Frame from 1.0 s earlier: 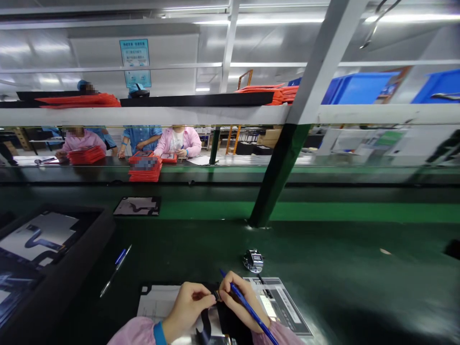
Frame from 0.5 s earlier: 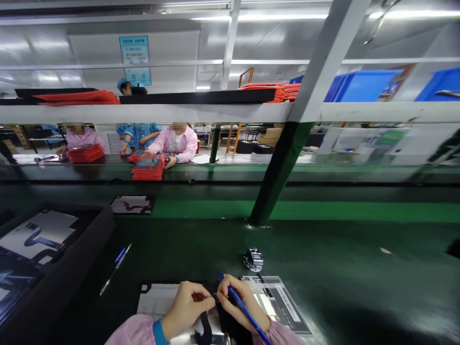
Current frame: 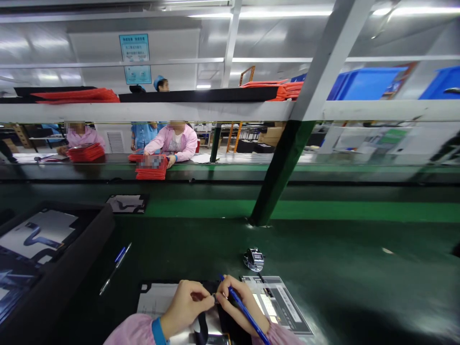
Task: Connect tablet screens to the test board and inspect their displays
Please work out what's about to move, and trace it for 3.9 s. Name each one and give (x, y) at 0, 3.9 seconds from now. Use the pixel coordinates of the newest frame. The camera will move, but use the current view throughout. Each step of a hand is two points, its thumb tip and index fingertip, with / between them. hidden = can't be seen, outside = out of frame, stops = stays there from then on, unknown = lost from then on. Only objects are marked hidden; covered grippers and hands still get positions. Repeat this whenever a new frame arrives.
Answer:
tablet screen panel: (194, 317) (177, 270)
blue ballpoint pen: (244, 310) (268, 312)
left hand: (213, 300)/(213, 311) (129, 256)/(137, 250)
right hand: (217, 293)/(227, 299) (250, 276)/(256, 289)

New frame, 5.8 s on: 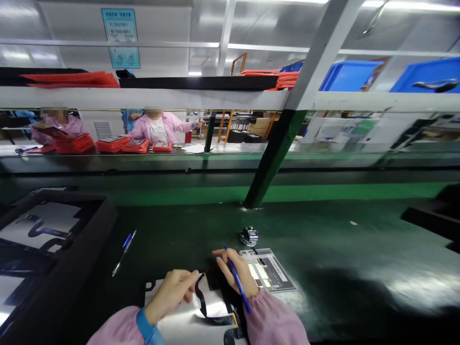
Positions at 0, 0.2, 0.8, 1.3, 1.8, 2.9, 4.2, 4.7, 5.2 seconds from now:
tablet screen panel: (194, 311) (196, 310) (196, 308) (194, 307) (194, 306) (196, 308) hidden (180, 254) (181, 254)
blue ballpoint pen: (237, 279) (239, 284) (237, 289) (232, 293) (230, 294) (241, 293) (267, 273) (261, 277) (265, 273)
orange ribbon cable: hidden (213, 274) (227, 268) (240, 263) (238, 262) hidden (229, 267) stops
left hand: (198, 276)/(200, 292) (217, 284)/(211, 292) (214, 279)/(213, 296) (211, 277)/(211, 294) (211, 277)/(212, 294) (208, 280)/(209, 298) unknown
right hand: (220, 259)/(226, 268) (217, 267)/(225, 273) (216, 274)/(224, 277) (215, 274)/(220, 282) (213, 274)/(219, 285) (213, 276)/(228, 280) (255, 251)/(257, 260) (247, 251)/(247, 249) (253, 253)/(258, 260)

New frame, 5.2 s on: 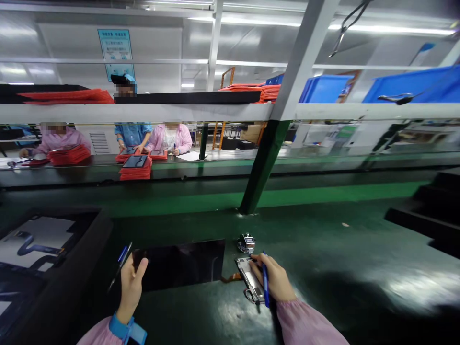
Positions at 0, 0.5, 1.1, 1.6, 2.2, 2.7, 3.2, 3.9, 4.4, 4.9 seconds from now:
tablet screen panel: (179, 265) (179, 265) (181, 266) (183, 266) (180, 264) (180, 265) (190, 244) (181, 248) (175, 245) (178, 247)
blue ballpoint pen: (265, 282) (263, 284) (230, 293) (232, 297) (235, 275) (235, 263) (244, 263) (241, 264) (235, 269) (232, 241)
right hand: (251, 261)/(257, 268) (246, 260)/(254, 269) (212, 273)/(225, 278) (212, 278)/(225, 282) (212, 255)/(224, 258) (212, 249)/(225, 251) (222, 243)/(230, 245) (213, 247)/(221, 249) (211, 245)/(225, 256) (206, 230)/(219, 229)

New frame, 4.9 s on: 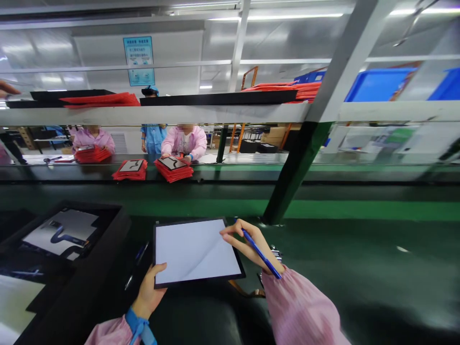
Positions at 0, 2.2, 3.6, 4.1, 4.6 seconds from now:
tablet screen panel: (197, 251) (205, 261) (190, 248) stops
blue ballpoint pen: (259, 251) (260, 261) hidden (295, 300) (289, 298)
left hand: (168, 263)/(168, 253) (169, 267)/(168, 258) (156, 258)/(159, 252) unknown
right hand: (229, 236)/(244, 237) (237, 252)/(252, 259) unknown

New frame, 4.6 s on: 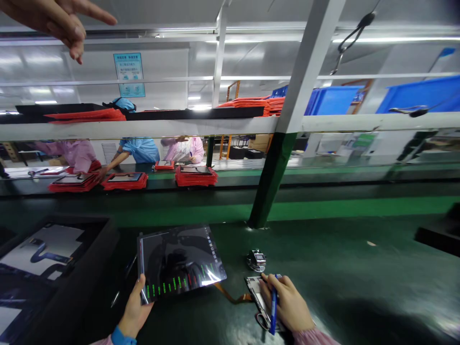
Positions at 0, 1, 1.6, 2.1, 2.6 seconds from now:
tablet screen panel: (180, 261) (180, 262) (181, 264) (187, 277) (197, 344)
blue ballpoint pen: (275, 304) (268, 295) (269, 297) (256, 308) (262, 344)
left hand: (147, 275)/(151, 268) (148, 274)/(150, 271) (149, 275)/(150, 274) (156, 290)/(152, 272) (163, 343)/(169, 333)
right hand: (260, 282)/(263, 287) (257, 276)/(263, 282) (259, 278)/(265, 284) (233, 287)/(235, 273) (247, 324)/(244, 331)

